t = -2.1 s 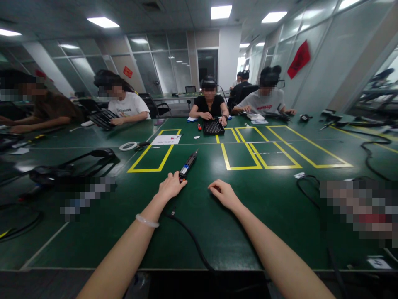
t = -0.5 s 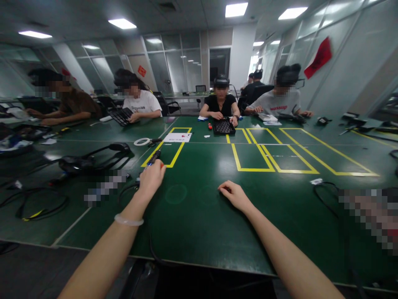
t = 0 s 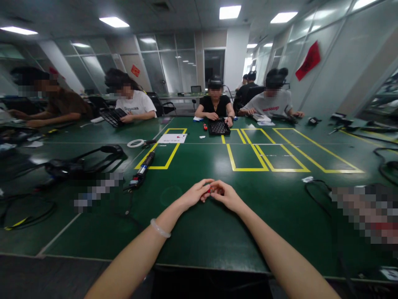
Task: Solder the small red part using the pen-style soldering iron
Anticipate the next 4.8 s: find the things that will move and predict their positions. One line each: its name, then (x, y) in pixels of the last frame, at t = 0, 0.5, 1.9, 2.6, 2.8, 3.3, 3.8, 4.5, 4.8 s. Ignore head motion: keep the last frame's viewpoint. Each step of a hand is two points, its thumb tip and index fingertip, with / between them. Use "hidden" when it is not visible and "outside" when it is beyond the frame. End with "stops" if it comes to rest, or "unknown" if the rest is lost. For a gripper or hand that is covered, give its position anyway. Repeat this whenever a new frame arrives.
black pen-style soldering iron: (142, 169) (142, 169) (152, 171) (207, 178) (209, 179) (212, 178) (212, 176) (169, 171) (154, 169)
left hand: (212, 186)/(214, 181) (215, 192)/(215, 187) (160, 180)/(148, 180) (212, 194)/(202, 188) (213, 195)/(205, 189) (214, 192)/(206, 186) (213, 189)/(204, 183) (168, 181)/(160, 174) (153, 179)/(146, 172)
right hand: (211, 194)/(209, 188) (215, 186)/(215, 192) (214, 190)/(214, 187) (213, 192)/(213, 189) (213, 193)/(213, 191) (214, 192)/(212, 194) (217, 189)/(215, 191) stops

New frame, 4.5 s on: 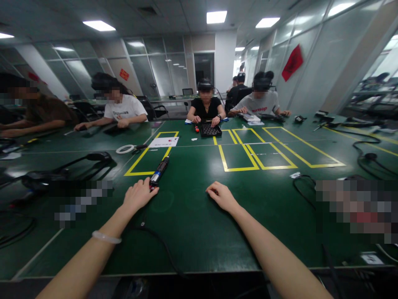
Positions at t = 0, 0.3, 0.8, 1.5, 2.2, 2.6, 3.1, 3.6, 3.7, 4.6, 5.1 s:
black pen-style soldering iron: (157, 176) (142, 175) (141, 175) (140, 176) (140, 176) (140, 176) (140, 176) (140, 176) (140, 176) (158, 177) (192, 180)
left hand: (158, 187)/(150, 179) (142, 185)/(134, 179) (141, 187)/(137, 185) unknown

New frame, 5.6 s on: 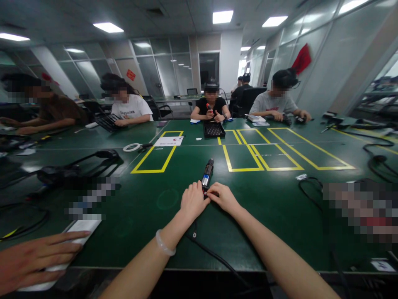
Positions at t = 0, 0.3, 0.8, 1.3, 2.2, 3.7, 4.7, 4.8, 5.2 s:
black pen-style soldering iron: (206, 179) (206, 178) (202, 176) (189, 175) (163, 172) (149, 171) stops
left hand: (208, 196)/(201, 184) (207, 193)/(201, 179) (201, 192)/(197, 181) (189, 189)/(184, 180) (164, 183)/(159, 175) (203, 181)/(205, 183) (208, 192)/(210, 187) (208, 192)/(210, 188) (206, 192)/(207, 189)
right hand: (208, 194)/(207, 196) (209, 193)/(207, 194) (212, 190)/(209, 191) (212, 191)/(209, 192) (212, 191)/(209, 192) (211, 191)/(207, 189) (210, 187)/(210, 189) (210, 186)/(209, 190) (208, 192)/(208, 189)

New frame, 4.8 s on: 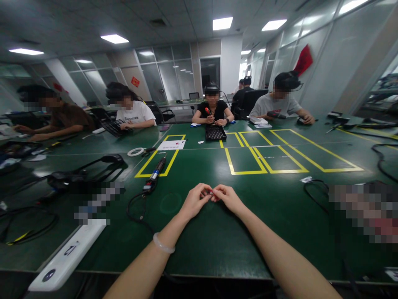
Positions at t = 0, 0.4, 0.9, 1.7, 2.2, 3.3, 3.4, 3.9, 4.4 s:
black pen-style soldering iron: (155, 174) (155, 174) (155, 174) (156, 176) (182, 180) (204, 183) stops
small red part: (211, 193) (209, 193) (210, 192) (209, 194) (206, 196) stops
left hand: (211, 195)/(213, 191) (210, 196)/(211, 193) (194, 183)/(197, 181) (160, 186)/(152, 182) (187, 195)/(180, 189) (209, 200)/(201, 191) (209, 198)/(201, 192) stops
right hand: (213, 190)/(212, 194) (211, 196)/(211, 193) (212, 195)/(212, 192) (211, 196)/(211, 194) (209, 198)/(208, 195) (209, 197)/(207, 199) (209, 196)/(207, 199) (214, 192)/(210, 194) (215, 193)/(212, 195)

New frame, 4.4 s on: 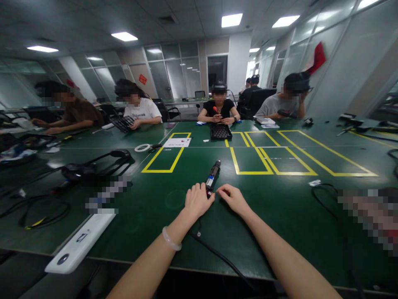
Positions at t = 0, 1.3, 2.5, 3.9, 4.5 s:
black pen-style soldering iron: (211, 180) (215, 181) (214, 180) (162, 171) (161, 171)
left hand: (213, 194)/(205, 188) (216, 192)/(207, 188) (215, 193)/(207, 189) (164, 180)/(159, 174) (161, 177)/(158, 177)

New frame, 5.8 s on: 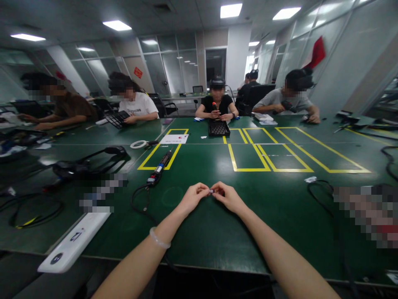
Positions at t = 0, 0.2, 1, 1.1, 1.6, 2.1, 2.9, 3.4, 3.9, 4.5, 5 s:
black pen-style soldering iron: (159, 169) (159, 169) (159, 169) (159, 169) (159, 169) (159, 169) (164, 173) (201, 180) (210, 180) (212, 177) (196, 166)
left hand: (211, 190)/(210, 191) (211, 191)/(210, 187) (211, 195)/(214, 189) (211, 195)/(213, 189) (211, 192)/(212, 191) (201, 185)/(203, 181) (167, 184)/(159, 181) (203, 195)/(196, 188) (211, 197)/(205, 183) (214, 188)/(207, 183) (198, 176)/(189, 173)
right hand: (213, 194)/(211, 192) (214, 193)/(212, 191) (211, 193)/(211, 191) (212, 192)/(210, 191) (213, 191)/(213, 192) (213, 193)/(212, 188) (212, 193)/(214, 192) (210, 195)/(211, 195) (212, 196)/(211, 196) (218, 189)/(214, 190) (220, 189)/(216, 190)

